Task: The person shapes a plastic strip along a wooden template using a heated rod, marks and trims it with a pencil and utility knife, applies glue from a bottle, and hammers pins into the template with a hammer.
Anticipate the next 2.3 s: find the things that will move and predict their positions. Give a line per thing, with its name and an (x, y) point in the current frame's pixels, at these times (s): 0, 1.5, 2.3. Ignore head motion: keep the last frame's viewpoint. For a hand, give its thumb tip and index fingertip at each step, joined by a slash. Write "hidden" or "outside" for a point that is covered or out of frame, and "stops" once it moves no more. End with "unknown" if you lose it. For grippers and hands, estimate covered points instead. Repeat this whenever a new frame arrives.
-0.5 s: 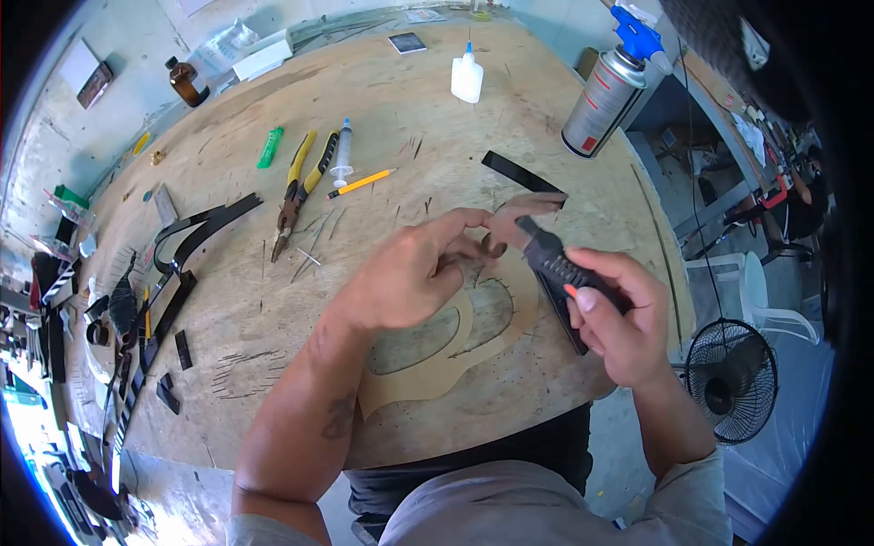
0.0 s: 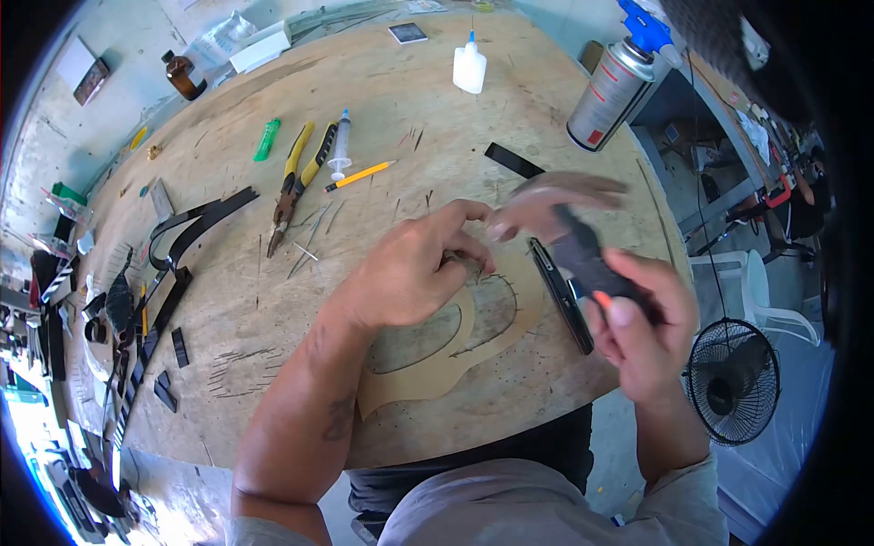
claw hammer with black and orange handle: (579, 251) (557, 318) (665, 296)
left hand: (444, 267)/(485, 215) (430, 263)/(471, 180) (439, 254)/(474, 190)
right hand: (598, 311)/(590, 260) (506, 390)/(511, 332) (625, 341)/(642, 295)

